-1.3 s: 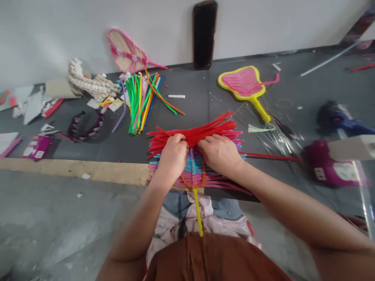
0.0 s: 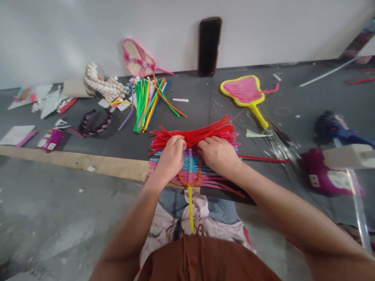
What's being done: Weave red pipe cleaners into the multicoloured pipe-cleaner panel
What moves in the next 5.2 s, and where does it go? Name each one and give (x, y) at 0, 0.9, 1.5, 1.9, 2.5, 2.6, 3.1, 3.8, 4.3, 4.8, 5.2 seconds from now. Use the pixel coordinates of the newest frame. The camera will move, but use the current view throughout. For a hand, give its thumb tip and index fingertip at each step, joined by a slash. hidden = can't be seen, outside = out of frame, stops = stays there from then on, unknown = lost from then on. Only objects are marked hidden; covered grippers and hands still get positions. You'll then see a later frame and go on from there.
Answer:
multicoloured pipe-cleaner panel: (192, 158) (191, 158) (189, 157) (186, 159) (196, 153) (200, 145) (188, 113) (186, 109) (170, 107) (170, 132) (162, 137)
left hand: (181, 146)/(186, 148) (181, 145)/(184, 147) (156, 140)/(160, 143) (162, 165)/(169, 154) (189, 174)/(202, 153) (188, 153)/(195, 140) (167, 90)/(184, 95) (168, 82)/(180, 91) (124, 84)/(155, 88) (132, 125)/(159, 122) (143, 139)/(150, 137)
right hand: (202, 149)/(202, 149) (201, 148)/(202, 149) (201, 148)/(202, 150) (206, 146)/(206, 144) (263, 177)/(252, 176) (276, 181)/(265, 178) (275, 193)/(267, 189) (237, 192)/(230, 192) (231, 138)/(220, 128) (197, 132)/(193, 134) (186, 131)/(185, 133)

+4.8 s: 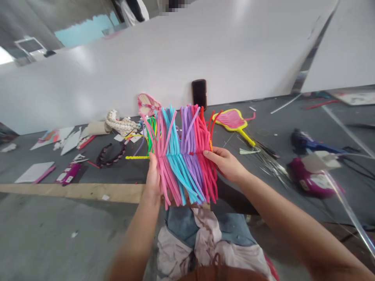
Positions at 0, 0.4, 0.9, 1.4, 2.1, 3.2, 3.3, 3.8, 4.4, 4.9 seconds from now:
multicoloured pipe-cleaner panel: (182, 155) (176, 159) (172, 161) (170, 160) (164, 158) (159, 156) (159, 156) (163, 156) (143, 148) (118, 139)
pink fan with yellow rim and handle: (231, 120) (231, 120) (231, 120) (231, 120) (231, 120) (232, 103) (228, 105) (231, 116) (231, 121) (231, 121)
left hand: (152, 152)/(172, 148) (159, 162)/(165, 160) (161, 165)/(166, 162) (156, 163)/(166, 159) (150, 164)/(162, 156) (146, 163)/(150, 155) (146, 163)/(150, 155) (150, 163)/(158, 157) (139, 162)/(155, 150) (112, 152)/(115, 143)
right hand: (203, 151)/(199, 154) (195, 152)/(193, 154) (183, 156)/(189, 148) (184, 159)/(188, 149) (186, 173)/(181, 156) (245, 124)/(240, 122) (242, 124)/(236, 124) (243, 132)/(239, 129) (176, 160)/(163, 144) (195, 173)/(183, 170)

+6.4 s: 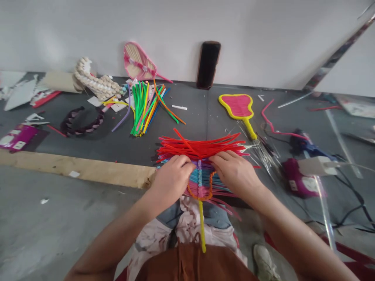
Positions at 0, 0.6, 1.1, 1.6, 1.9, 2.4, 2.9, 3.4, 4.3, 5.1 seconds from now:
left hand: (187, 169)/(194, 169) (188, 160)/(190, 159) (179, 157)/(175, 160) (188, 166)/(190, 166) (190, 163)/(188, 156) (191, 161)/(195, 160) (191, 162)/(195, 161) (189, 160)/(193, 161) (192, 163)/(195, 160) (192, 162)/(196, 158)
right hand: (215, 162)/(211, 162) (213, 162)/(213, 164) (213, 162)/(214, 166) (215, 162)/(214, 166) (215, 162)/(214, 166) (212, 161)/(211, 164) (219, 166)/(218, 167) (239, 167)/(232, 164) (213, 163)/(212, 165) (207, 159)/(206, 161)

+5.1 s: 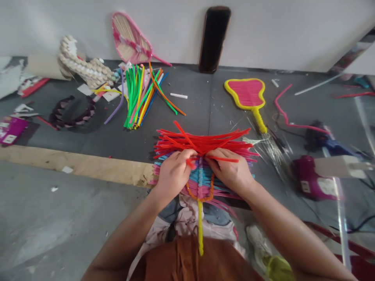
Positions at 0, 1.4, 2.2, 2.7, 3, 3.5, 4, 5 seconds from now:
left hand: (191, 159)/(196, 155) (196, 155)/(196, 153) (196, 154)/(195, 158) (205, 154)/(199, 159) (206, 151)/(196, 161) (200, 151)/(193, 160) (194, 148)/(194, 151) (197, 171)/(199, 170)
right hand: (208, 156)/(207, 158) (206, 155)/(207, 158) (208, 154)/(207, 158) (208, 154)/(206, 155) (211, 152)/(206, 153) (213, 144)/(209, 147) (206, 152)/(205, 154) (210, 154)/(208, 148)

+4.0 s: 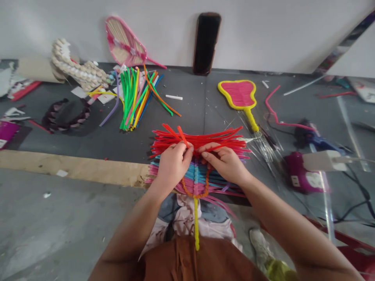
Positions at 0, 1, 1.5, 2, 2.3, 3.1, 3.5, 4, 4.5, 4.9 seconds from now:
left hand: (190, 148)/(190, 151) (192, 170)/(195, 169) (197, 168)/(196, 159) (196, 169)/(196, 158) (197, 168)/(196, 160) (200, 181)/(196, 153) (196, 164)/(196, 154) (194, 152)/(196, 152) (194, 164)/(198, 153) (195, 176)/(197, 154)
right hand: (201, 151)/(200, 154) (205, 153)/(203, 148) (207, 158)/(206, 159) (206, 165)/(200, 163) (211, 165)/(202, 165) (206, 167)/(201, 154) (209, 157)/(203, 155) (205, 151)/(204, 154) (206, 150)/(203, 153) (210, 149)/(205, 150)

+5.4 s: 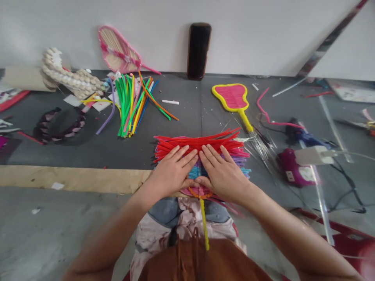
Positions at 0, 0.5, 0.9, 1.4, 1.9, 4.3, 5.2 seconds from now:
multicoloured pipe-cleaner panel: (199, 165) (201, 164) (201, 166) (200, 167) (199, 166) (194, 177) (188, 170)
left hand: (196, 182)/(198, 157) (209, 168)/(202, 145) (207, 170)/(199, 143) (208, 172)/(199, 143) (203, 167)/(197, 142) (127, 171)/(123, 156) (128, 130)/(128, 117)
right hand: (194, 177)/(198, 153) (195, 177)/(198, 152) (212, 144)/(202, 133) (206, 164)/(206, 145) (202, 161)/(203, 141) (207, 144)/(201, 143) (208, 140)/(201, 139)

